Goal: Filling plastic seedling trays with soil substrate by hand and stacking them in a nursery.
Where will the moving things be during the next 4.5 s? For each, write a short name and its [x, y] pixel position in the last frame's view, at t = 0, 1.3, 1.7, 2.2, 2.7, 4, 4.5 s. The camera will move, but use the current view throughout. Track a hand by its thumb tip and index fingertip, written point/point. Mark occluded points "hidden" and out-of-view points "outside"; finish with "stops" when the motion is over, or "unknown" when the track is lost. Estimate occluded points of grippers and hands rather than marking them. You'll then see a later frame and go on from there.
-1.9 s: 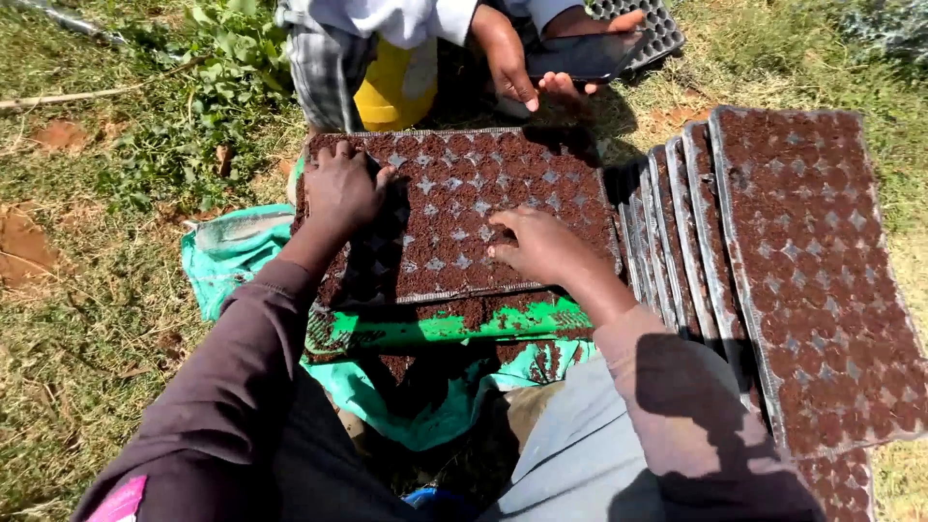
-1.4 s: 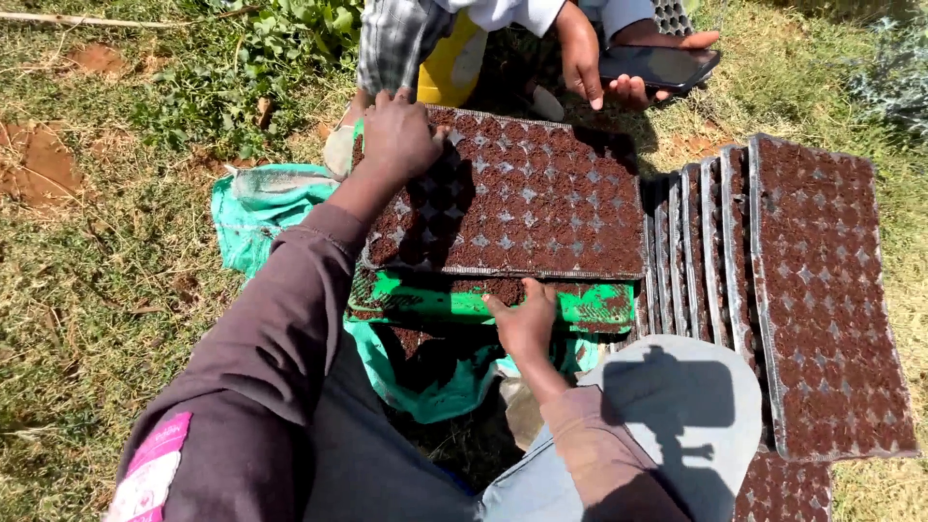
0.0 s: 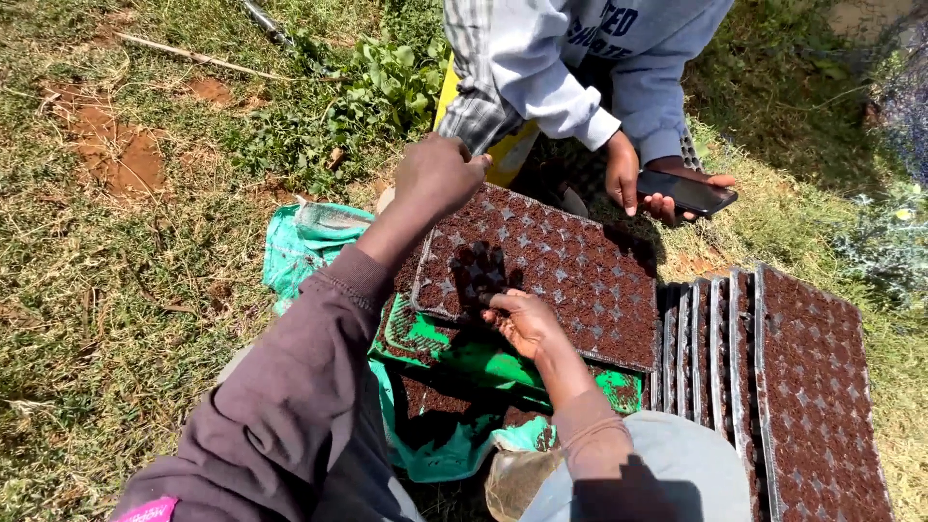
left hand: [490, 168]/[474, 175] [478, 155]/[462, 166] [472, 161]/[454, 172] [465, 218]/[461, 209] [479, 218]/[485, 191] [465, 195]/[490, 185] [490, 219]/[486, 191]
right hand: [484, 297]/[499, 298] [478, 213]/[472, 192] [497, 209]/[480, 188] [535, 270]/[504, 240] [539, 322]/[534, 290] [535, 339]/[527, 300] [524, 353]/[518, 310]

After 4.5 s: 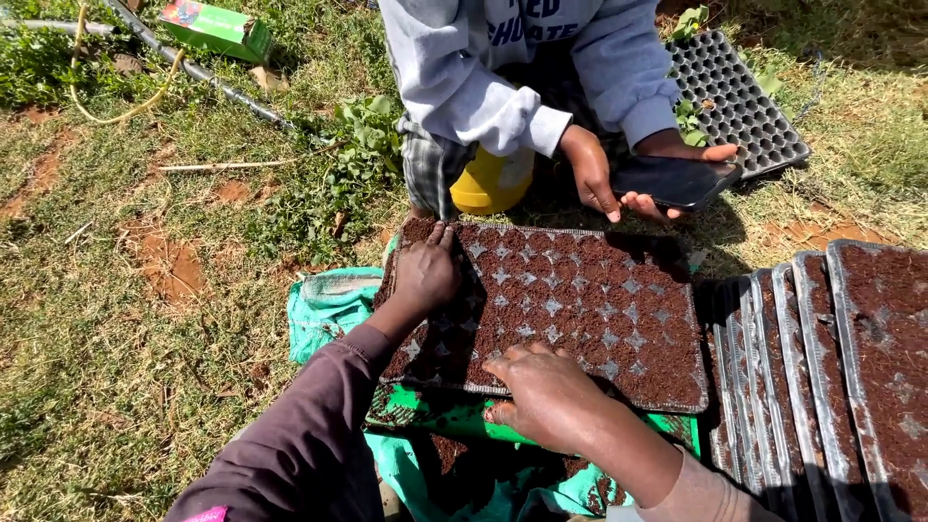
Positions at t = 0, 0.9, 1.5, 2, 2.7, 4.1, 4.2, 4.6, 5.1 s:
left hand: [459, 255]/[452, 224] [438, 244]/[437, 215] [478, 255]/[447, 224] [480, 252]/[450, 227] [474, 253]/[442, 226] [410, 256]/[409, 240] [414, 259]/[426, 244] [419, 262]/[438, 236] [474, 276]/[445, 249]
right hand: [490, 414]/[486, 360] [493, 425]/[481, 370] [488, 428]/[482, 375] [487, 426]/[481, 375] [484, 435]/[480, 382] [557, 333]/[563, 313] [545, 334]/[555, 312] [535, 343]/[540, 317] [529, 352]/[532, 323]

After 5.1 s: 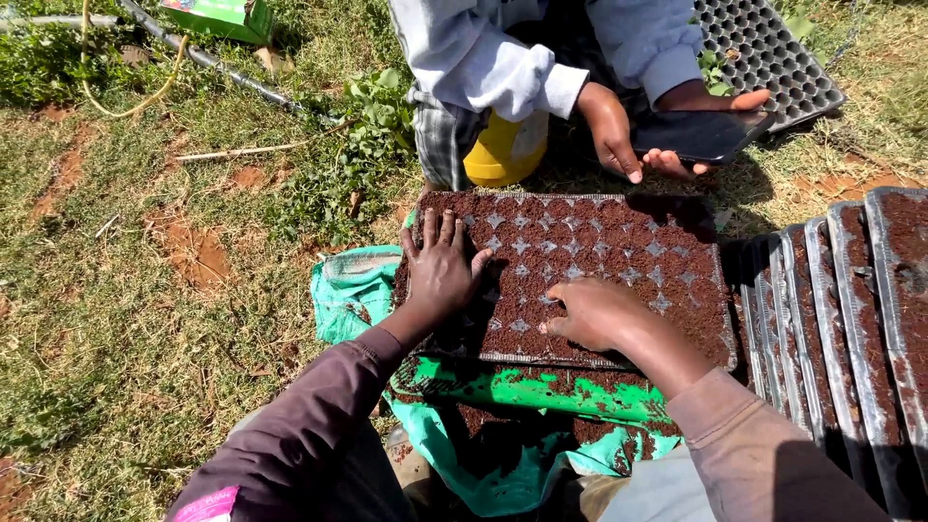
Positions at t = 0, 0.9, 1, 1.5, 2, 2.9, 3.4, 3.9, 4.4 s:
left hand: [491, 248]/[461, 223] [492, 257]/[467, 234] [488, 256]/[464, 241] [487, 249]/[461, 231] [495, 261]/[468, 241] [536, 261]/[508, 250] [526, 231]/[511, 223] [524, 224]/[515, 215] [528, 226]/[515, 217]
right hand: [549, 321]/[551, 293] [544, 328]/[542, 299] [540, 326]/[540, 297] [543, 338]/[541, 309] [542, 306]/[541, 284] [546, 318]/[549, 293] [532, 316]/[538, 290] [540, 317]/[539, 293] [544, 337]/[547, 315]

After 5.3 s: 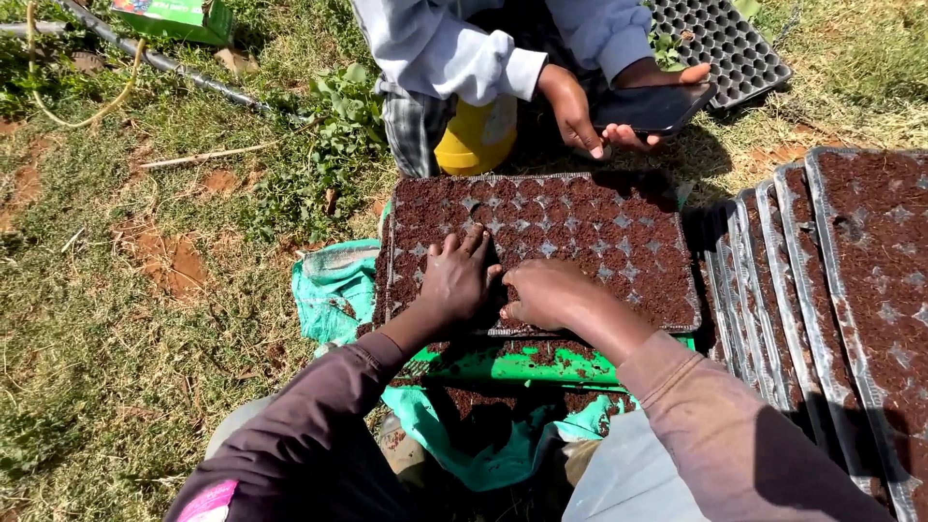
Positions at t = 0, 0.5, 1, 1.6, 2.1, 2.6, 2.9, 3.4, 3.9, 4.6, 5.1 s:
left hand: [502, 263]/[487, 239] [486, 269]/[486, 264] [502, 292]/[492, 279] [526, 334]/[494, 298] [526, 334]/[490, 300] [431, 285]/[423, 268] [404, 298]/[393, 301] [440, 261]/[410, 245] [460, 244]/[428, 224] [405, 236]/[389, 225] [416, 237]/[401, 234]
right hand: [509, 310]/[506, 282] [517, 307]/[514, 283] [511, 318]/[508, 289] [530, 305]/[528, 278] [523, 305]/[518, 276] [567, 303]/[569, 291] [558, 343]/[567, 336] [503, 419]/[512, 419] [491, 416]/[513, 417] [474, 421]/[468, 416] [482, 329]/[464, 296]

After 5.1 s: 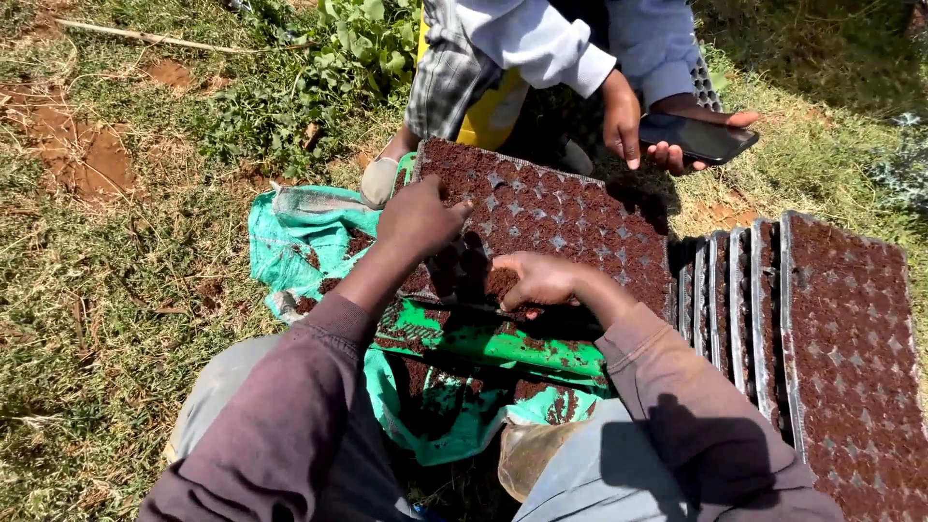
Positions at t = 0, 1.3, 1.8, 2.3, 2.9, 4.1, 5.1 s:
handful of brown soil substrate: [502, 284] [505, 211] [505, 211] [505, 211] [496, 199] [497, 193] [503, 189]
left hand: [470, 205]/[444, 198] [479, 207]/[455, 203] [471, 200]/[448, 199] [480, 206]/[458, 202] [479, 208]/[456, 203] [485, 210]/[461, 205] [456, 206]/[425, 207]
right hand: [500, 312]/[478, 276] [466, 360]/[460, 352] [495, 339]/[496, 330] [520, 228]/[531, 203] [530, 220]/[509, 205] [530, 209]/[509, 173] [522, 186]/[514, 163]

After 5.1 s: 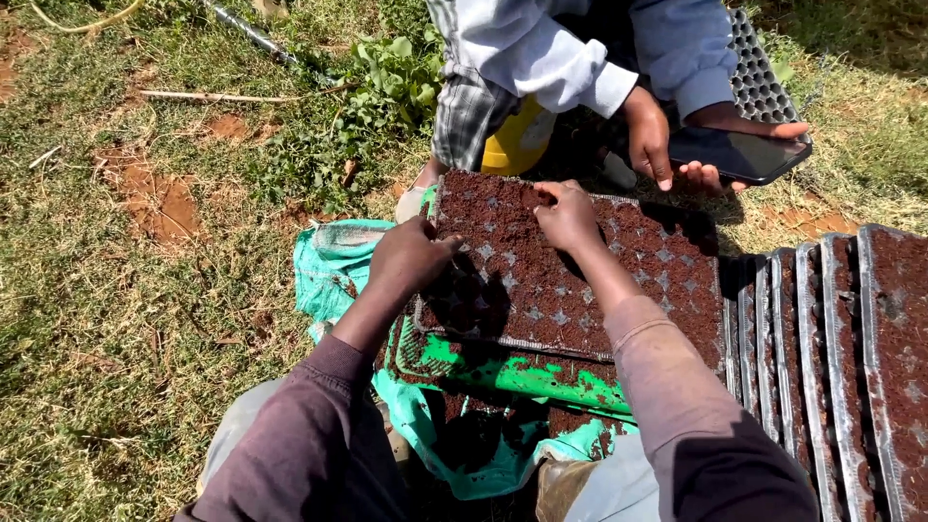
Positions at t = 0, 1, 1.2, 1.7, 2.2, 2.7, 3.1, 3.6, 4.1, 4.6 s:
left hand: [465, 241]/[438, 242] [471, 245]/[444, 243] [473, 245]/[443, 245] [472, 243]/[448, 244] [475, 248]/[450, 247] [478, 246]/[452, 244] [473, 243]/[449, 241] [479, 240]/[450, 240] [486, 248]/[462, 247] [382, 170]/[420, 184]
right hand: [543, 211]/[535, 188] [571, 242]/[535, 209] [556, 263]/[523, 231] [542, 249]/[531, 233] [556, 270]/[524, 251] [549, 255]/[523, 220] [517, 284]/[499, 266] [555, 294]/[534, 259] [562, 282]/[538, 253] [530, 288]/[514, 265]

